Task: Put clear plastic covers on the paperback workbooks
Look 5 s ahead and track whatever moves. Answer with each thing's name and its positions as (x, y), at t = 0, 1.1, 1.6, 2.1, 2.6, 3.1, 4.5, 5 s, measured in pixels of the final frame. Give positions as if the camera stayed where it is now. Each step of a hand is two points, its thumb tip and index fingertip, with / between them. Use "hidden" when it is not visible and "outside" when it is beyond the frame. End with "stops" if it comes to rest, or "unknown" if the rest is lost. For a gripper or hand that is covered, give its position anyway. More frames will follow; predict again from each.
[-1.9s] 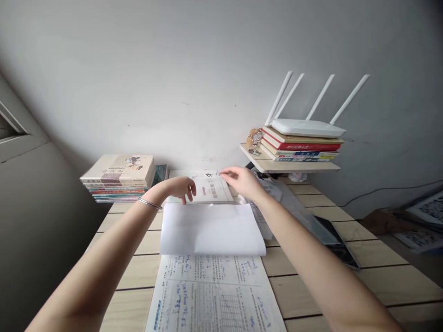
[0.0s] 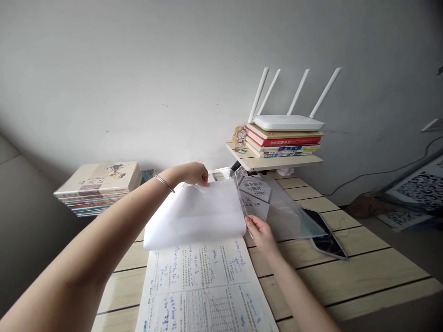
left hand: (206, 187)/(204, 186) (184, 175)/(184, 170) (150, 219)/(152, 216) (153, 207)/(156, 205) (146, 236)/(147, 232) (150, 236)/(152, 239) (202, 240)/(201, 221) (170, 242)/(169, 222)
right hand: (245, 218)/(245, 226) (199, 189)/(199, 189) (192, 199)/(190, 198) (162, 202)/(165, 203) (170, 200)/(169, 200) (173, 191)/(173, 192) (202, 232)/(201, 217) (219, 237)/(220, 220)

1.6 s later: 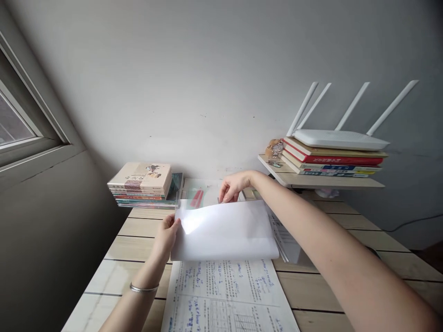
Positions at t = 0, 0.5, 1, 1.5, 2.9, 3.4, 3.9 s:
open paperback workbook: (225, 260) (229, 259) (228, 258) (229, 256) (225, 263) (221, 253) (223, 250)
left hand: (182, 218)/(182, 215) (186, 207)/(187, 205) (176, 233)/(177, 229) (180, 233)/(180, 237) (228, 249)/(227, 229) (195, 244)/(195, 224) (184, 225)/(174, 214)
right hand: (226, 205)/(221, 204) (195, 203)/(197, 204) (202, 203)/(200, 203) (205, 195)/(204, 195) (229, 240)/(227, 225) (246, 250)/(247, 232) (249, 213)/(254, 208)

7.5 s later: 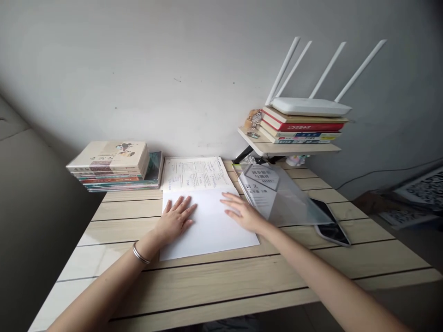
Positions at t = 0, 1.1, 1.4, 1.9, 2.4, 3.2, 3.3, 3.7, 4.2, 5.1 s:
left hand: (191, 220)/(196, 205) (168, 198)/(156, 193) (168, 199)/(160, 193) (170, 194)/(167, 191) (190, 234)/(201, 226) (223, 266)/(234, 251) (224, 266)/(235, 251) (225, 267)/(236, 251) (165, 282)/(176, 258) (148, 291)/(156, 272)

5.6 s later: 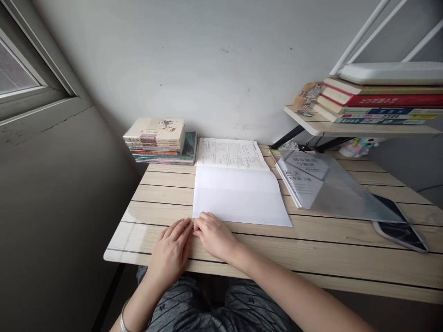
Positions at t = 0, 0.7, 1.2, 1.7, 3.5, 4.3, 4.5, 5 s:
left hand: (187, 240)/(195, 225) (187, 239)/(196, 223) (187, 239)/(196, 224) (187, 239)/(197, 223) (186, 238)/(195, 220) (195, 206)/(190, 202) (201, 200)/(197, 195) (199, 197)/(201, 193)
right hand: (195, 232)/(195, 234) (196, 232)/(196, 234) (195, 230)/(195, 233) (214, 235)/(213, 236) outside (302, 224)/(293, 210) (301, 212)/(293, 206) (306, 220)/(298, 203)

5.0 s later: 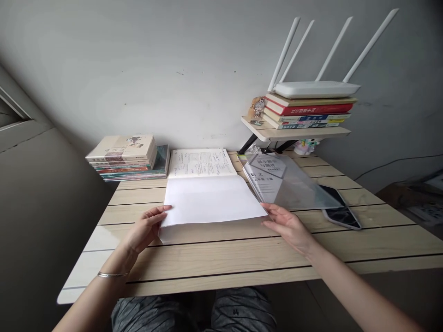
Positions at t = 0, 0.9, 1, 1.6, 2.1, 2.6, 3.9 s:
left hand: (167, 213)/(171, 208) (169, 239)/(173, 241) (168, 239)/(172, 240) (169, 234)/(167, 239) (169, 230)/(165, 238) stops
right hand: (265, 220)/(259, 205) (256, 232)/(251, 228) (255, 233)/(250, 229) (252, 224)/(254, 231) (251, 221)/(256, 230) stops

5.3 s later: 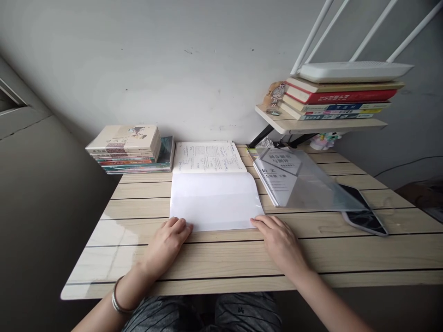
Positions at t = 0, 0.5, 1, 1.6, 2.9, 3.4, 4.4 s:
left hand: (187, 233)/(194, 231) (212, 260)/(198, 225) (213, 259)/(208, 227) (200, 254)/(207, 227) (183, 263)/(179, 232) (184, 264)/(178, 232) (165, 238)/(173, 235)
right hand: (265, 229)/(248, 223) (255, 234)/(248, 222) (251, 231)/(250, 221) (195, 258)/(202, 226) (240, 246)/(256, 222) (197, 260)/(206, 228) (281, 233)/(265, 225)

